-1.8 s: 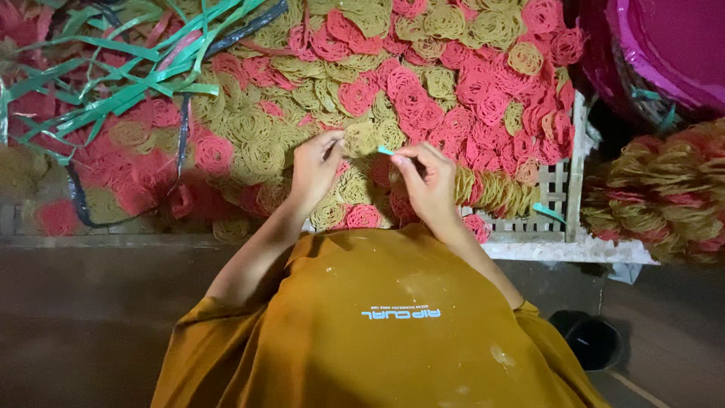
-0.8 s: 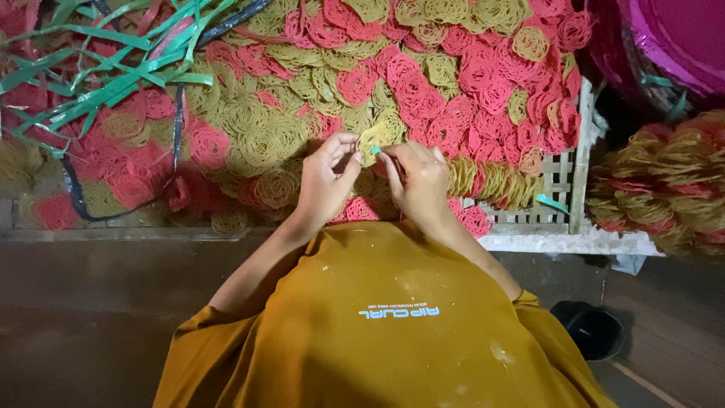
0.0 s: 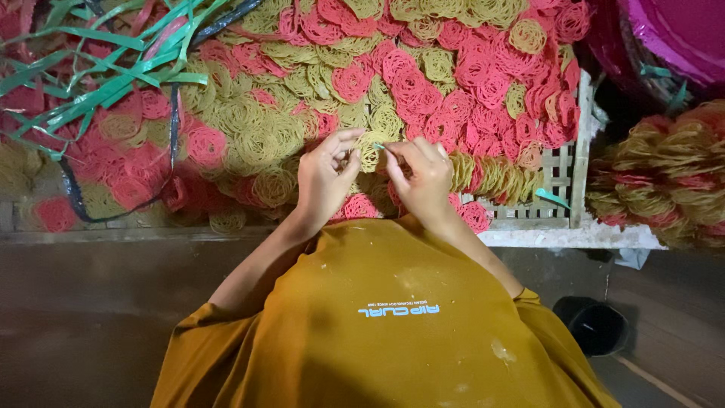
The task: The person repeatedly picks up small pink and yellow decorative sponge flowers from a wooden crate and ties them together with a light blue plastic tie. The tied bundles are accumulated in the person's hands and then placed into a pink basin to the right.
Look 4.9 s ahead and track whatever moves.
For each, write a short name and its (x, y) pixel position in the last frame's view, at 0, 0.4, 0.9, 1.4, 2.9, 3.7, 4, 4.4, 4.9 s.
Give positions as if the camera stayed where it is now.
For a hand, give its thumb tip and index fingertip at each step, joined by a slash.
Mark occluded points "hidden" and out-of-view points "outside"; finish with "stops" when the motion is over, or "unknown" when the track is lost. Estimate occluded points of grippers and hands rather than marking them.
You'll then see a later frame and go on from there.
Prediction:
string of yellow and pink flowers on a teal tie: (481, 177) (484, 177) (479, 180) (484, 186) (475, 190) stops
yellow sponge flower: (372, 150) (374, 151) (369, 160) (386, 170) hidden hidden hidden hidden hidden
yellow sponge flower: hidden hidden hidden hidden (334, 144) (361, 151) (363, 154) (365, 155) (366, 164)
left hand: (360, 153)/(361, 129) (367, 159)/(365, 135) (364, 154)/(377, 143) (374, 153)/(383, 146) (320, 146)/(327, 141) (359, 161)/(367, 146) (355, 160)/(366, 144) (357, 161)/(367, 148) (355, 171)/(370, 154)
right hand: (389, 152)/(392, 147) (384, 156)/(388, 150) (384, 154)/(391, 150) (397, 158)/(399, 141) (369, 166)/(370, 163) (372, 166)/(377, 163) (378, 165)/(379, 161) (379, 167)/(382, 164) (377, 166)/(385, 142)

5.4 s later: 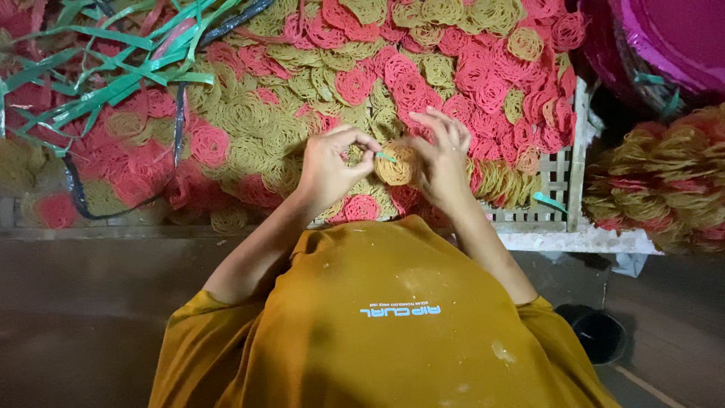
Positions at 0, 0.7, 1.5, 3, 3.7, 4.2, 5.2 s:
string of yellow and pink flowers on a teal tie: (485, 181) (483, 177) (471, 173) (473, 178) (475, 170) (483, 175) (472, 181)
yellow sponge flower: hidden (362, 135) (385, 147) hidden hidden hidden hidden
yellow sponge flower: hidden hidden hidden (367, 135) (388, 144) hidden hidden
left hand: (371, 154)/(379, 146) (359, 135)/(356, 128) (368, 148)/(375, 138) (352, 151)/(355, 141) (386, 145)/(387, 141) (284, 110)/(277, 94) (355, 160)/(363, 143)
right hand: (413, 154)/(401, 143) (401, 152)/(403, 147) (390, 145)/(398, 131) (375, 145)/(378, 144) (405, 144)/(399, 129) (399, 148)/(399, 145) (376, 151)/(382, 153)

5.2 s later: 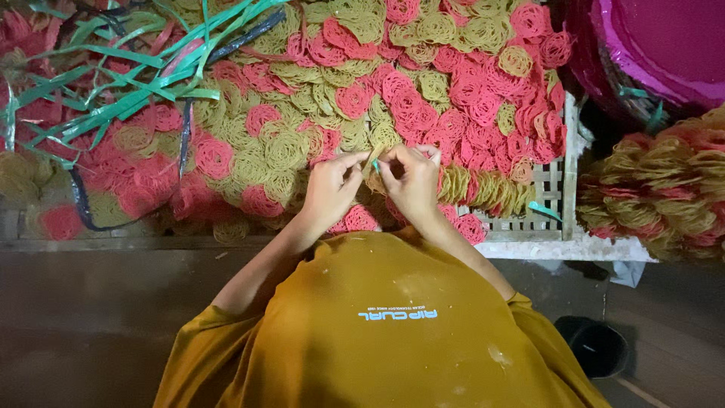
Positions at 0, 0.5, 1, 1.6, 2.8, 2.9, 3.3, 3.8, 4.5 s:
yellow sponge flower: hidden hidden hidden hidden (374, 149) (373, 148) (376, 155) (389, 159) hidden
left hand: (358, 170)/(366, 153) (368, 161)/(365, 146) (363, 167)/(372, 156) (384, 168)/(390, 158) (362, 157)/(368, 148) (361, 159)/(364, 150) (355, 170)/(371, 153) (373, 165)/(381, 158) (372, 154)/(375, 145)
right hand: (379, 161)/(385, 163) (381, 160)/(388, 164) (380, 168)/(386, 167) (392, 170)/(389, 162) (379, 163)/(384, 162) (377, 165)/(381, 162) (377, 164)/(380, 136) (382, 166)/(387, 150) (375, 157)/(375, 148)

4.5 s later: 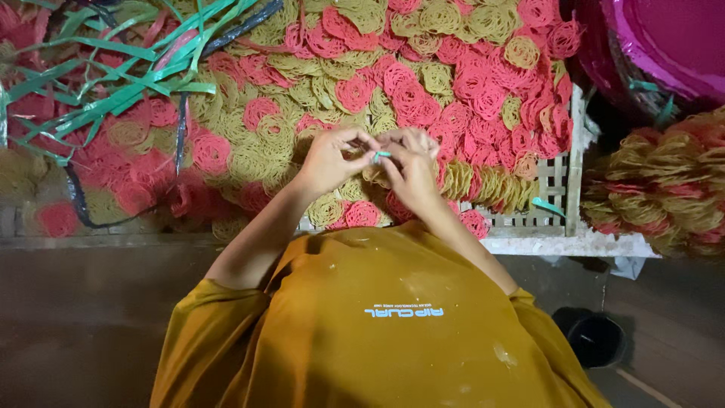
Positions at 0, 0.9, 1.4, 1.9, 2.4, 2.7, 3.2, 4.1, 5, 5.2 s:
string of yellow and pink flowers on a teal tie: (471, 184) (474, 185) (474, 181) (476, 180) (481, 178) (486, 177) (488, 177) (459, 167) stops
yellow sponge flower: hidden hidden (364, 136) (379, 156) hidden hidden hidden hidden hidden hidden
pink sponge flower: hidden hidden hidden hidden hidden (352, 159) (346, 132) (359, 128) (358, 124) (363, 138)
left hand: (374, 155)/(377, 145) (359, 166)/(361, 142) (351, 149)/(356, 136) (370, 152)/(376, 142) (391, 142)/(394, 137) (361, 166)/(367, 143) (331, 130)/(337, 118) (352, 145)/(358, 124) (349, 136)/(348, 126) (360, 149)/(355, 135)
right hand: (377, 158)/(377, 148) (396, 152)/(395, 149) (378, 151)/(377, 149) (379, 148)/(382, 136) (401, 148)/(394, 136) (419, 142)/(405, 136) (413, 133)/(397, 127) (368, 146)/(375, 92) (364, 135)/(361, 132) (370, 136)/(376, 110)

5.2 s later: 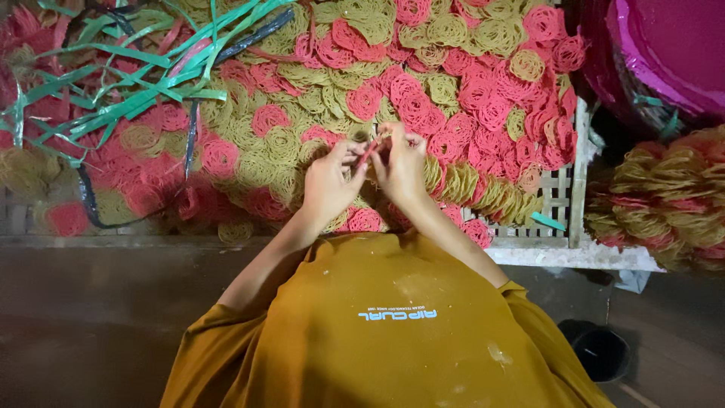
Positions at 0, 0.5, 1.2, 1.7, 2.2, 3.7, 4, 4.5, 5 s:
string of yellow and pink flowers on a teal tie: (462, 185) (467, 190) (464, 190) (368, 199) (246, 226) (209, 167) (209, 151) (208, 140) (193, 131)
pink sponge flower: (367, 153) (372, 169) (366, 161) (286, 173) hidden hidden hidden hidden hidden
pink sponge flower: hidden hidden hidden (268, 125) (173, 180) (104, 143) (104, 131) (103, 124) (74, 97)
left hand: (364, 164)/(359, 150) (364, 161)/(365, 157) (363, 116)/(371, 95) (257, 106)/(270, 96) (166, 171)/(183, 149) (102, 138)/(99, 128) (95, 128)/(97, 121) (110, 113)/(106, 109) (39, 73)/(35, 67)
right hand: (374, 151)/(381, 127) (375, 168)/(378, 157) (373, 149)/(363, 143) (285, 142)/(287, 140) (170, 175)/(170, 171) (103, 132)/(91, 112) (124, 127)/(112, 107) (101, 114)/(85, 94) (124, 102)/(112, 93)

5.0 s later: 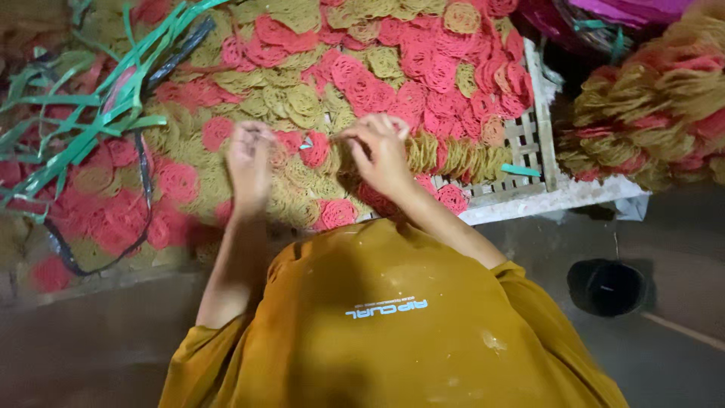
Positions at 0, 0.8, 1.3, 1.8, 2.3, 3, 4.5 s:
string of yellow and pink flowers on a teal tie: (415, 154) (395, 155) (415, 171) (479, 165) (413, 147) (374, 148) (377, 162)
pink sponge flower: (314, 148) (319, 146) (335, 158) (466, 119) (310, 144) (303, 137) (364, 157)
left hand: (272, 135)/(270, 131) (294, 142)/(294, 138) (327, 150)/(328, 140) (475, 91)/(522, 94) (224, 96)/(221, 94) (287, 103)/(296, 84) (388, 118)/(398, 119)
right hand: (350, 143)/(343, 138) (522, 159)/(522, 146) (517, 183)/(521, 177) (523, 167)/(519, 171) (534, 128)/(532, 137) (472, 101)/(467, 96) (413, 123)/(411, 98)

